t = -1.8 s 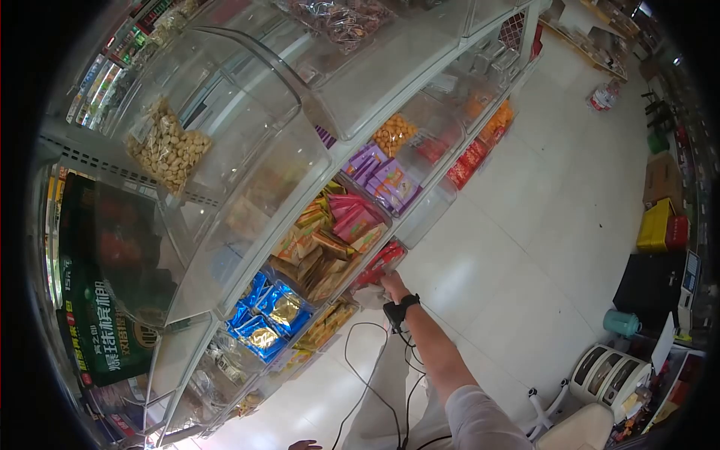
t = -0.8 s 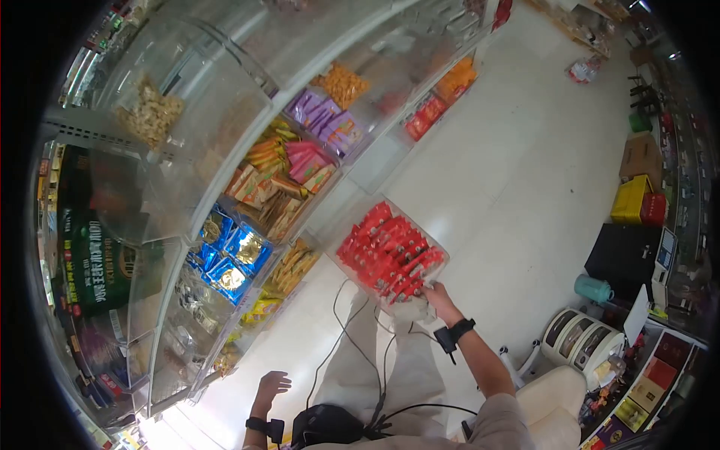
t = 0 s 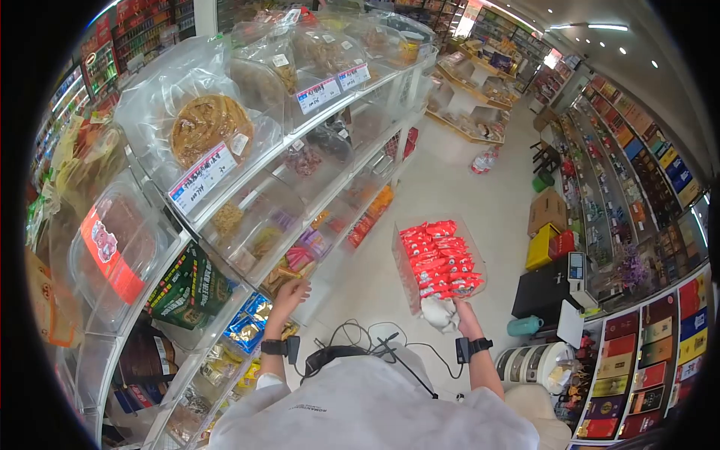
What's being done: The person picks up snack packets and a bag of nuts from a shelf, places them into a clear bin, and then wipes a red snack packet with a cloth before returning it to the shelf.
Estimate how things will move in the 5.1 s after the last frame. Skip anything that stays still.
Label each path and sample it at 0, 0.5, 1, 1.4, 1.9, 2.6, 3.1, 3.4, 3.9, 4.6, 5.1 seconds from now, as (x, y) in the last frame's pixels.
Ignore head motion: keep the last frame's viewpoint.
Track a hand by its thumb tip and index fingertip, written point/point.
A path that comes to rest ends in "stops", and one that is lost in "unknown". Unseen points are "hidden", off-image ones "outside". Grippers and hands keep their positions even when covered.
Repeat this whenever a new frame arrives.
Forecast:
clear bin of red snack packets: (439, 261) (410, 205) (387, 184) (394, 180) (389, 185) (352, 184) (358, 182) (357, 185) (357, 190) (366, 166) (366, 166)
white cloth: (440, 314) (421, 249) (402, 223) (419, 216) (416, 221) (363, 214) (366, 209) (365, 211) (370, 220) (442, 160) (460, 161)
left hand: (305, 285)/(309, 284) (330, 250)/(331, 252) (359, 237)/(358, 242) (351, 223)/(349, 228) (353, 225)/(352, 230) (344, 239)/(343, 244) (344, 228)/(344, 234) (347, 227)/(346, 234) (350, 216)/(350, 222) (366, 201)/(350, 191) (366, 196)/(351, 189)
right hand: (453, 298)/(446, 298) (428, 233)/(424, 237) (406, 204)/(403, 209) (421, 203)/(417, 206) (416, 204)/(411, 206) (365, 198)/(362, 202) (368, 191)/(365, 194) (367, 196)/(363, 197) (367, 201)/(365, 200) (445, 150)/(439, 152) (462, 153)/(457, 156)

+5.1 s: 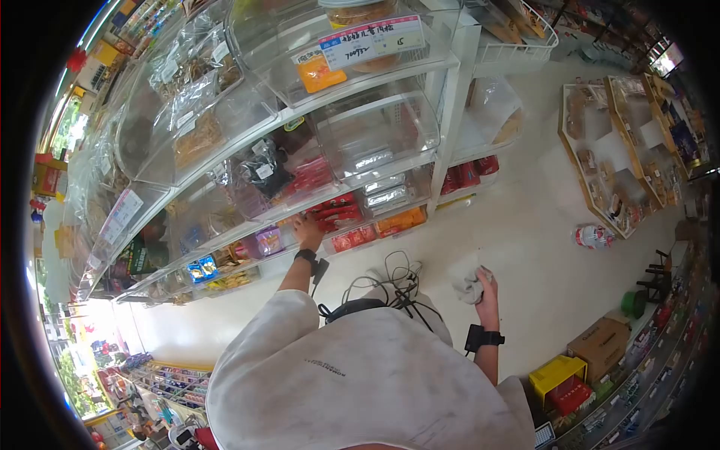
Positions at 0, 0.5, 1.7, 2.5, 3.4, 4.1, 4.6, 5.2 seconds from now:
white cloth: (466, 278) (442, 269) (466, 236) (505, 227) (457, 297) (470, 301) (447, 291) (423, 293)
red Enaak snack packet: hidden hidden (357, 213) (399, 287) stops
bunch of red snack packets: hidden hidden (357, 173) (386, 133) stops
left hand: (325, 229)/(312, 212) (306, 228)/(304, 219) (327, 202)/(328, 200) (401, 192)/(400, 198) (353, 247)/(357, 250) (366, 253)/(366, 259) (376, 259)/(378, 261) (370, 277)/(372, 277)
right hand: (480, 271)/(477, 264) (451, 248)/(448, 244) (483, 223)/(477, 215) (524, 220)/(515, 214) (475, 292)/(472, 285) (490, 297)/(487, 288) (456, 280)/(453, 274) (426, 284)/(424, 286)

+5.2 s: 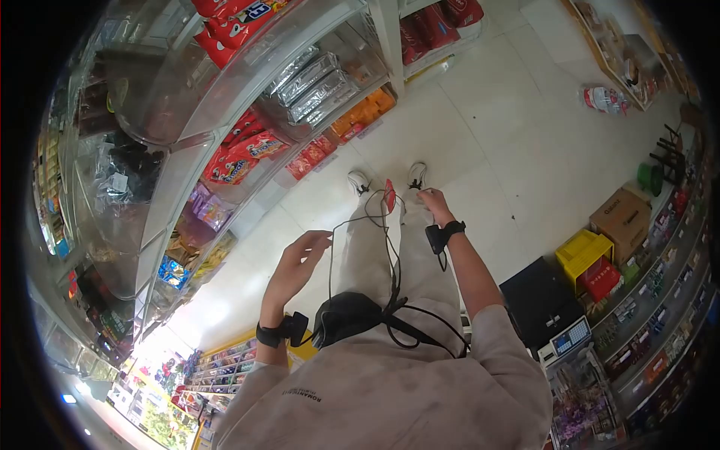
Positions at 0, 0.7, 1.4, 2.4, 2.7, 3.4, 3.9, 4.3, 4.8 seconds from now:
white cloth: (419, 205) (391, 211) (382, 213) (387, 219) (382, 219) (375, 218) (418, 216) (441, 275) hidden
red Enaak snack packet: (390, 196) (390, 191) (386, 190) (386, 195) (369, 198) (360, 210) (396, 204) (390, 262) (192, 433)
left hand: (324, 243)/(330, 236) (320, 253)/(325, 249) (319, 256)/(323, 252) (330, 229)/(337, 230) (342, 211)/(344, 211) (363, 203)/(362, 203) (384, 192)/(365, 182) (411, 291)/(434, 191) (131, 392)/(144, 356)
right hand: (419, 192)/(419, 194) (392, 200)/(394, 199) (382, 206)/(386, 197) (379, 217)/(381, 205) (374, 221)/(371, 209) (369, 218)/(367, 205) (408, 196)/(406, 193) (425, 266)/(440, 250) unknown

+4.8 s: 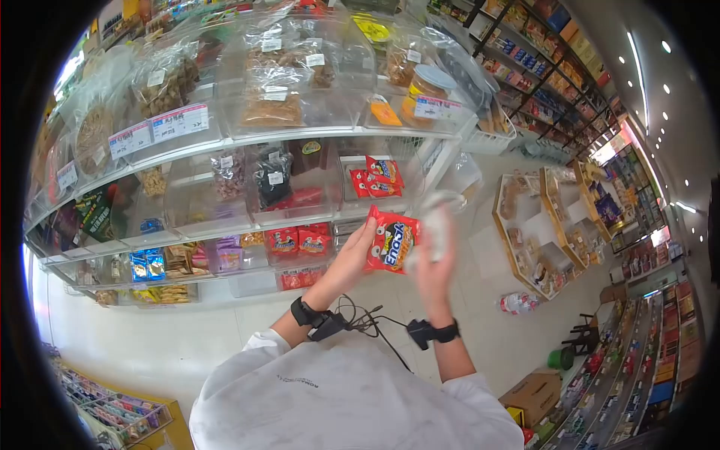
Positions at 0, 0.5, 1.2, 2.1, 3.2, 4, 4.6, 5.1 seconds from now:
white cloth: (434, 228) (361, 218) (451, 217) (498, 245) (436, 228) (409, 222) (459, 241) (471, 259)
red Enaak snack packet: (391, 241) (341, 238) (407, 223) (476, 241) (393, 222) (381, 223) (422, 226) (455, 242)
left hand: (371, 220)/(389, 222) (335, 224)/(353, 223) (405, 215)/(420, 212) (479, 232)/(476, 233) (386, 216)/(389, 211) (386, 217)/(389, 208) (430, 223)/(430, 216) (463, 241)/(462, 231)
right hand: (420, 236)/(438, 212) (339, 225)/(339, 205) (419, 253)/(427, 221) (479, 271)/(489, 240) (450, 219)/(435, 217) (407, 229)/(408, 214) (479, 231)/(470, 230) (480, 244)/(480, 233)

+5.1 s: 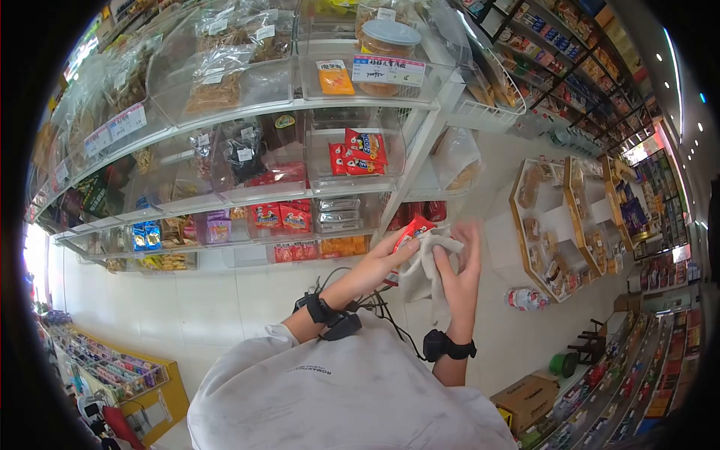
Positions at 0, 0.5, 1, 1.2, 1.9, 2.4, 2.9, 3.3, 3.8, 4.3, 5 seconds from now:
white cloth: (428, 264) (469, 255) (393, 232) (376, 229) (336, 224) (372, 212) (392, 214) (420, 224) (425, 231) (449, 251) (440, 251)
red Enaak snack packet: (409, 241) (387, 238) (361, 245) (353, 240) (327, 224) (314, 207) (347, 214) (388, 229) (414, 231) (448, 240) (412, 222)
left hand: (416, 241)/(426, 226) (383, 222)/(391, 220) (362, 209)/(392, 217) (336, 207)/(378, 206) (340, 241)/(351, 213) (318, 202)/(337, 201) (337, 201)/(351, 199) (381, 229)/(378, 216) (398, 205)/(413, 214) (421, 216)/(438, 220) (383, 204)/(408, 204)
right hand: (442, 246)/(446, 232) (492, 246)/(499, 237) (404, 261)/(406, 242) (388, 256)/(391, 240) (345, 220)/(350, 195) (363, 215)/(376, 204) (376, 215)/(382, 200) (407, 220)/(402, 213) (415, 236)/(430, 205) (442, 258)/(447, 230) (432, 272)/(430, 248)

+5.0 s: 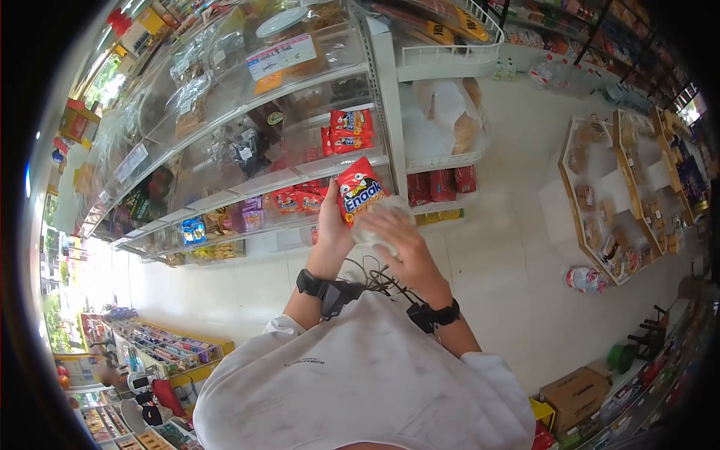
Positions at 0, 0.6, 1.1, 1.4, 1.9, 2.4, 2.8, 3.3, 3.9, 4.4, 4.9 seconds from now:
white cloth: (382, 223) (308, 212) (266, 202) (225, 229) (219, 224) (249, 199) (323, 165) (325, 128) (330, 136) (239, 186) (208, 206)
red Enaak snack packet: (362, 193) (295, 202) (266, 188) (246, 199) (243, 210) (256, 192) (313, 154) (324, 123) (327, 115) stops
red Enaak snack packet: hidden hidden hidden hidden hidden hidden hidden (312, 135) (305, 139) (223, 202) (211, 236)
left hand: (333, 179)/(365, 175) (248, 182)/(272, 181) (213, 195)/(229, 188) (215, 201)/(234, 197) (209, 202)/(223, 196) (225, 180)/(245, 169) (264, 151)/(279, 147) (239, 182)/(250, 176) (242, 186)/(254, 176) (199, 199)/(220, 191) (195, 229)/(212, 226)
right hand: (376, 247)/(366, 220) (294, 204)/(301, 198) (253, 191)/(264, 185) (224, 236)/(221, 218) (225, 231)/(212, 208) (261, 216)/(244, 181) (310, 171)/(318, 151) (315, 120)/(320, 113) (321, 136)/(328, 117) (227, 189)/(238, 170) (205, 210)/(207, 196)

